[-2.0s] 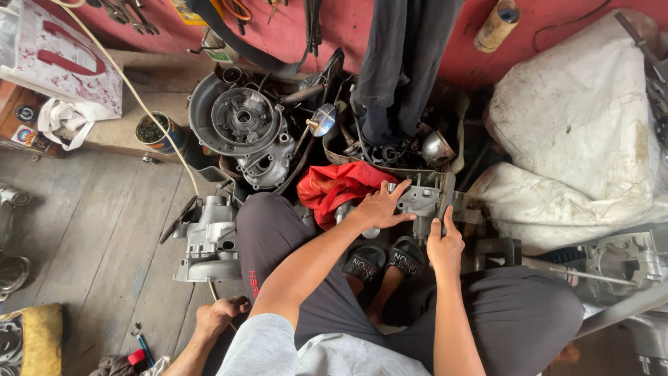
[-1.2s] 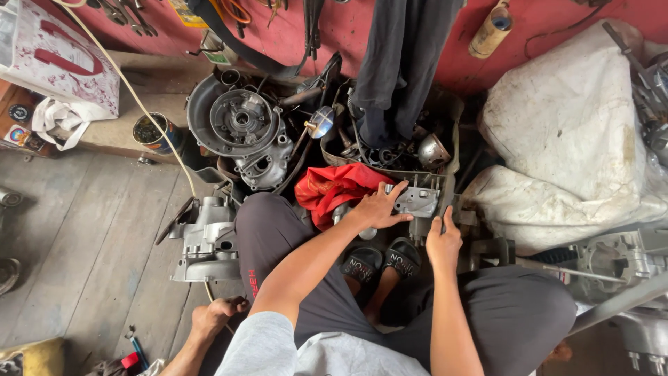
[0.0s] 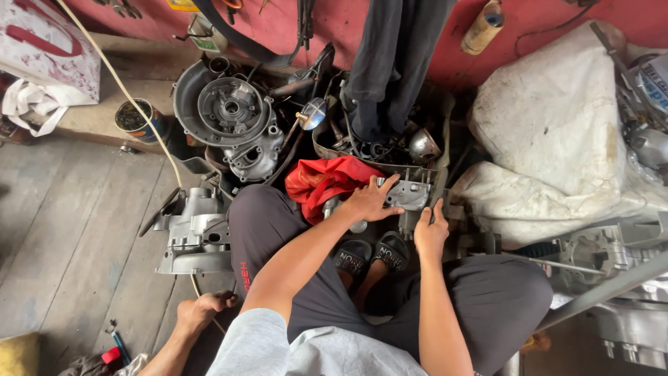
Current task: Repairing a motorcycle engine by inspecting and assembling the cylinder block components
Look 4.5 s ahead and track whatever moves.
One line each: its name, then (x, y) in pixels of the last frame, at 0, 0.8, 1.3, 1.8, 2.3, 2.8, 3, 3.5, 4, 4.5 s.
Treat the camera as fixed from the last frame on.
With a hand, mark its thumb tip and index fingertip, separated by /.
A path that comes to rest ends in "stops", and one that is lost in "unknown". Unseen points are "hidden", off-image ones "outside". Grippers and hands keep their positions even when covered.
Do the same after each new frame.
flat metal hand file: (436, 197) (432, 199) (434, 202) (431, 201) (422, 207) (427, 197) (431, 193) (432, 191) (431, 198) (432, 203)
right hand: (429, 210)/(440, 202) (422, 213)/(434, 205) (426, 213)/(435, 204) (420, 216)/(431, 206) (409, 220)/(423, 211) (420, 213)/(430, 203) (422, 209)/(433, 199) (424, 207)/(435, 196) (421, 214)/(433, 204) (422, 217)/(435, 205)

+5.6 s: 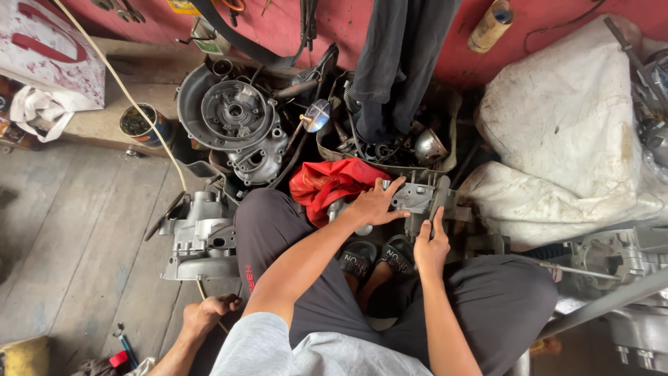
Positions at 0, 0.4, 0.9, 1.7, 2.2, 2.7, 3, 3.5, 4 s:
flat metal hand file: (437, 205) (439, 205) (438, 206) (442, 205) (432, 214) (444, 220) (446, 226) (437, 226) (438, 224)
right hand: (429, 224)/(441, 212) (431, 221)/(442, 210) (429, 226)/(439, 213) (435, 222)/(445, 212) (419, 225)/(435, 217) (434, 228)/(443, 215) (437, 226)/(426, 220) (429, 227)/(404, 231) (425, 231)/(421, 223)

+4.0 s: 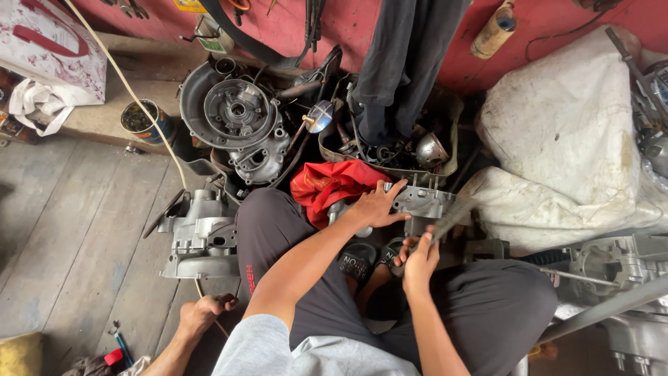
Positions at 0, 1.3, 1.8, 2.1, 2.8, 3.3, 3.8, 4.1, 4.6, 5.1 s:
flat metal hand file: (440, 228) (449, 228) (445, 219) (434, 225) (427, 230) (432, 225) (438, 207) (440, 203) (442, 211) (441, 209)
right hand: (427, 235)/(423, 226) (432, 230)/(420, 224) (418, 233)/(406, 229) (415, 233)/(403, 231) (408, 237)/(397, 233) (414, 235)/(404, 232) (424, 231)/(444, 213) (427, 230)/(443, 213) stops

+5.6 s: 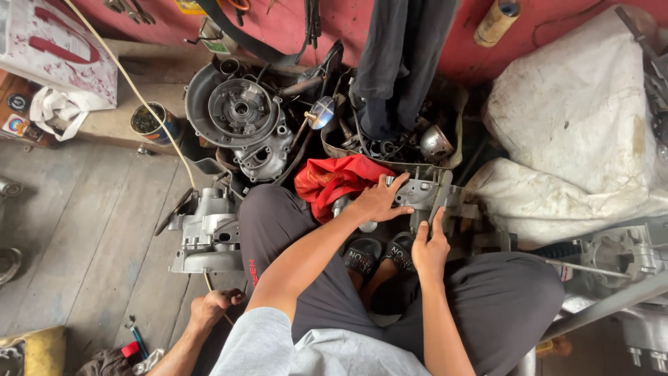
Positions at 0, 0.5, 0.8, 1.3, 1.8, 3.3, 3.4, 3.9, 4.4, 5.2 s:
flat metal hand file: (438, 203) (445, 202) (443, 197) (446, 184) (441, 202) (442, 191) (439, 193) (436, 203) (439, 199) (444, 192)
left hand: (415, 210)/(407, 175) (414, 211)/(407, 175) (415, 210)/(407, 175) (416, 214)/(405, 173) (414, 212)/(405, 176) (505, 237)/(518, 204) (515, 279)/(527, 246) (496, 363)/(518, 330) (489, 220)/(509, 196) (391, 208)/(401, 173)
right hand: (424, 225)/(440, 210) (432, 219)/(449, 209) (434, 215)/(444, 206) (440, 201)/(449, 191) (424, 209)/(447, 202) (425, 230)/(440, 213) (420, 232)/(435, 215) (425, 218)/(440, 203) (429, 221)/(440, 209) (434, 205)/(448, 192)

